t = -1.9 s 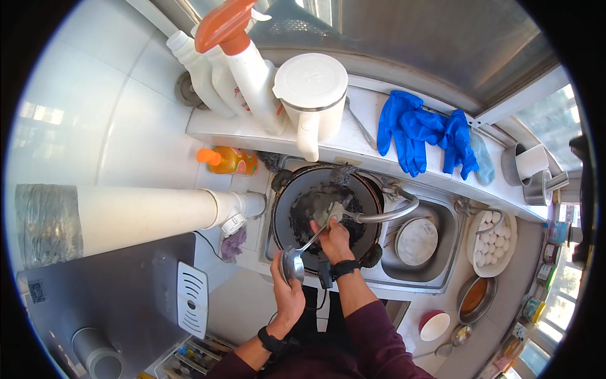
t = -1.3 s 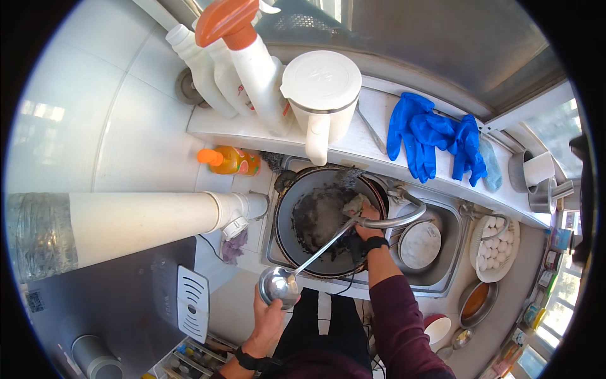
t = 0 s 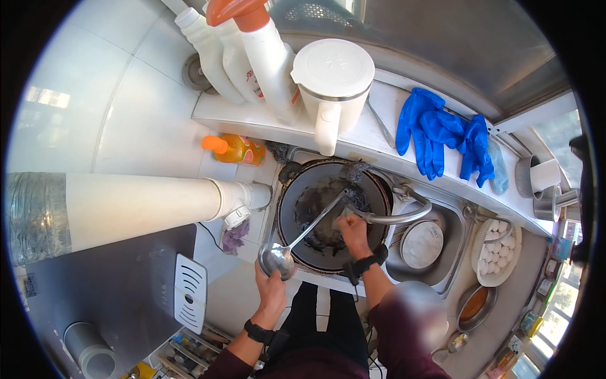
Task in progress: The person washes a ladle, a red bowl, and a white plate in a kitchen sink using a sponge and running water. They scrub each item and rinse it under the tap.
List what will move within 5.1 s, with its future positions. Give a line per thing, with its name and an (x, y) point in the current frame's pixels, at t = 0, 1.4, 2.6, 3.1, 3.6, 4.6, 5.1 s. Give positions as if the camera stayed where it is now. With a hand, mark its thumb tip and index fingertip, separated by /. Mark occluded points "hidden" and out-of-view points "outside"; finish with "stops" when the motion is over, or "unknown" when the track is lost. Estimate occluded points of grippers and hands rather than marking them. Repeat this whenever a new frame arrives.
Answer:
steel ladle with blue handle: (298, 239) (312, 245) (307, 249) (308, 253) (307, 264) (348, 207) (355, 212)
green dishcloth: (344, 217) (341, 217) (336, 219) (343, 207) (347, 211) (348, 200) (348, 200)
left hand: (280, 272)/(270, 251) (296, 281)/(287, 257) (284, 283)/(278, 254) (287, 292)/(278, 261) (281, 307)/(273, 275) (335, 212)/(342, 208) (355, 208)/(363, 210)
right hand: (339, 217)/(341, 226) (340, 212)/(331, 206) (339, 212)/(331, 215) (342, 212)/(341, 209) (359, 199)/(357, 203) (406, 224)/(407, 222) (392, 234)/(393, 235)

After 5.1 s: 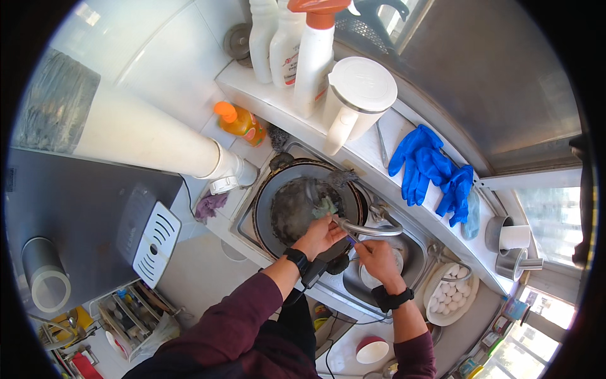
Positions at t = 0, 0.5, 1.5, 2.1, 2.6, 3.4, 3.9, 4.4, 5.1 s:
steel ladle with blue handle: (330, 217) (328, 244) (283, 230) (295, 231) (297, 232) (292, 244) (285, 242) (286, 256) (292, 245)
green dishcloth: (325, 207) (325, 207) (306, 221) (282, 239) (284, 240) (308, 224) (319, 217) (313, 220) (320, 229)
left hand: (330, 214)/(337, 218) (312, 217)/(324, 223) (279, 256)/(283, 250) (286, 263)/(285, 259) (282, 266)/(281, 261) (283, 273)/(283, 271) (262, 279)/(265, 275) (260, 288)/(261, 284) (270, 277)/(271, 270)
right hand: (358, 247)/(359, 248) (351, 271)/(340, 278) (309, 224)/(310, 220) (293, 244)/(296, 240) (291, 248)/(289, 251) (310, 221)/(304, 226) (314, 225)/(320, 225) (312, 224)/(313, 218) (325, 225)/(310, 220)

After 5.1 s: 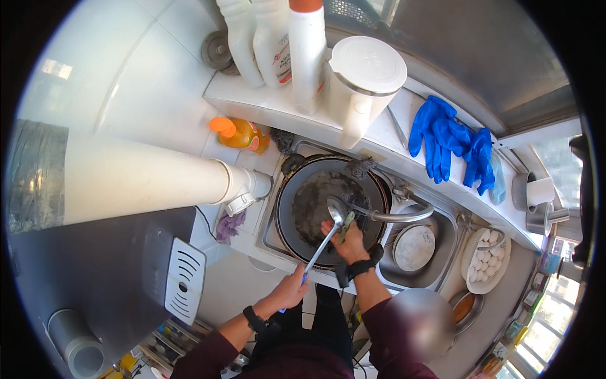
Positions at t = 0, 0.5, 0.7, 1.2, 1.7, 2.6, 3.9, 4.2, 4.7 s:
steel ladle with blue handle: (322, 246) (335, 226) (332, 230) (327, 241) (344, 235) (315, 204) (318, 232) (315, 244) (310, 251)
green dishcloth: (347, 224) (319, 239) (332, 230) (333, 226) (340, 241) (372, 218) (314, 233) (333, 218) (346, 209)
left hand: (307, 284)/(306, 277) (310, 264)/(306, 256) (302, 264)/(302, 257) (300, 281)/(303, 258) (334, 266)/(334, 257) (265, 232)/(266, 218) (287, 269)/(287, 242) (288, 280)/(286, 253) (272, 290)/(274, 261)
right hand: (350, 218)/(334, 216) (320, 237)/(311, 242) (325, 230)/(319, 234) (334, 223)/(326, 224) (337, 246)/(337, 250) (374, 228)/(377, 226) (312, 229)/(312, 226) (335, 212)/(330, 212) (358, 199)/(349, 204)

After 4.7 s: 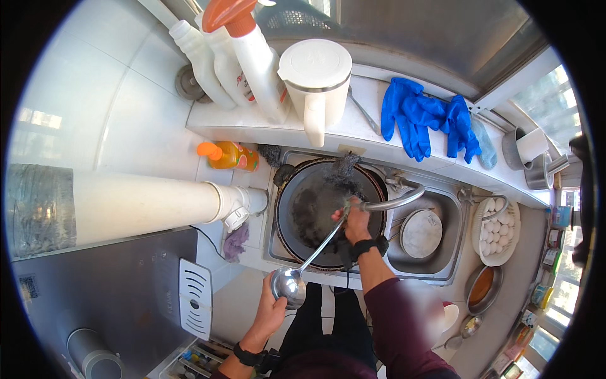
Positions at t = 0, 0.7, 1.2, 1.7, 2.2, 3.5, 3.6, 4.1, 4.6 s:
steel ladle with blue handle: (314, 255) (313, 258) (317, 261) (315, 254) (305, 251) (356, 200) (355, 200) (358, 210) (338, 233)
green dishcloth: (345, 208) (343, 211) (350, 202) (336, 205) (331, 197) (334, 203) stops
faucet lever: (394, 181) (394, 181) (394, 181) (394, 181) (394, 181) (394, 181) (394, 181) (394, 181) (380, 173)
left hand: (283, 298)/(281, 270) (286, 307)/(280, 275) (291, 316)/(284, 282) (291, 312)/(284, 279) (285, 307)/(276, 279) (352, 199)/(361, 198) (350, 201)/(359, 201) (353, 204)/(358, 203) (337, 227)/(340, 225)
right hand: (354, 197)/(346, 203) (352, 199)/(346, 202) (354, 192)/(353, 197) (347, 193)/(335, 201) (351, 192)/(342, 191) (392, 219)/(394, 210) (386, 219)/(387, 217) (398, 205)/(391, 207) (378, 181)/(381, 158)

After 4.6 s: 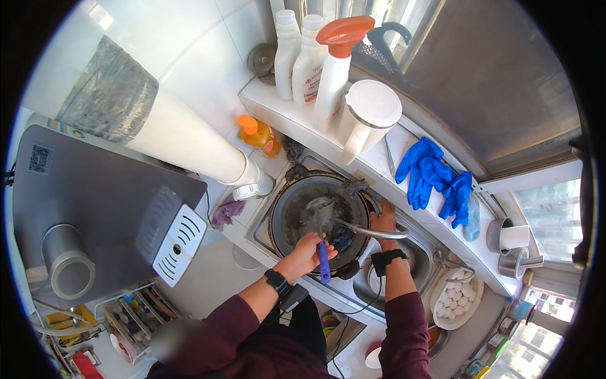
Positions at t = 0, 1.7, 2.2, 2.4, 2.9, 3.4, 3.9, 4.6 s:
steel ladle with blue handle: (321, 242) (320, 250) (305, 261) (308, 260) (332, 272) (271, 309) (160, 297) (79, 329)
faucet lever: (377, 208) (390, 221) stops
left hand: (323, 237)/(326, 236) (319, 253)/(322, 252) (322, 284)/(326, 282) (327, 297)/(342, 292) (324, 324)/(342, 319) (285, 316)/(287, 311) (158, 298)/(159, 294) (74, 330)/(76, 328)
right hand: (372, 214)/(383, 196) (427, 311)/(424, 288) (322, 298)/(336, 293) (326, 301)/(336, 301) (346, 310)/(356, 314) (351, 363)/(348, 328) (172, 302)/(182, 288) (137, 276)/(147, 269)

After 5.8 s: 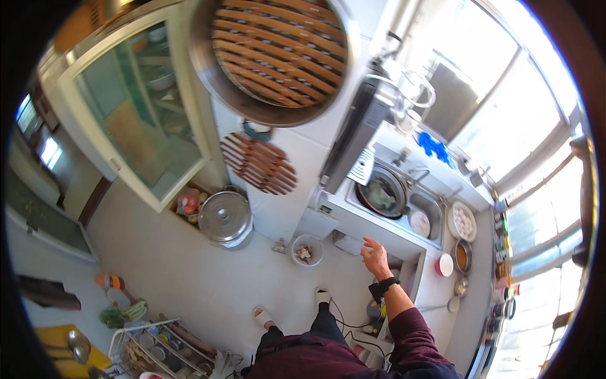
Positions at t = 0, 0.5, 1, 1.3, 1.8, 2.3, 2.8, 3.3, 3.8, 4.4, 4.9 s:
green dishcloth: (381, 197) (381, 197) (381, 197) (381, 197) (381, 197) (381, 197) (381, 197) (381, 197) (374, 211) (368, 210) (363, 204)
long steel spatula: (436, 307) (436, 307) (436, 307) (436, 307) (425, 321) (452, 308) (397, 206) (375, 195) (375, 200) stops
left hand: (109, 376)/(105, 372) (216, 314)/(211, 311) (316, 237)/(311, 231) (349, 216)/(344, 212) (355, 212)/(351, 208) (378, 219)/(375, 216) (397, 227)/(394, 234) (372, 214)/(370, 219) (374, 216)/(372, 220) (375, 212)/(367, 212) (375, 214)/(367, 214)
right hand: (364, 249)/(365, 238) (403, 263)/(403, 257) (428, 275)/(419, 280) (438, 282)/(426, 284) (405, 324)/(403, 333) (428, 321)/(427, 326) (398, 233)/(397, 240) (384, 213)/(384, 212) (374, 210)/(372, 210) (370, 214)/(366, 204) (362, 210)/(363, 210)

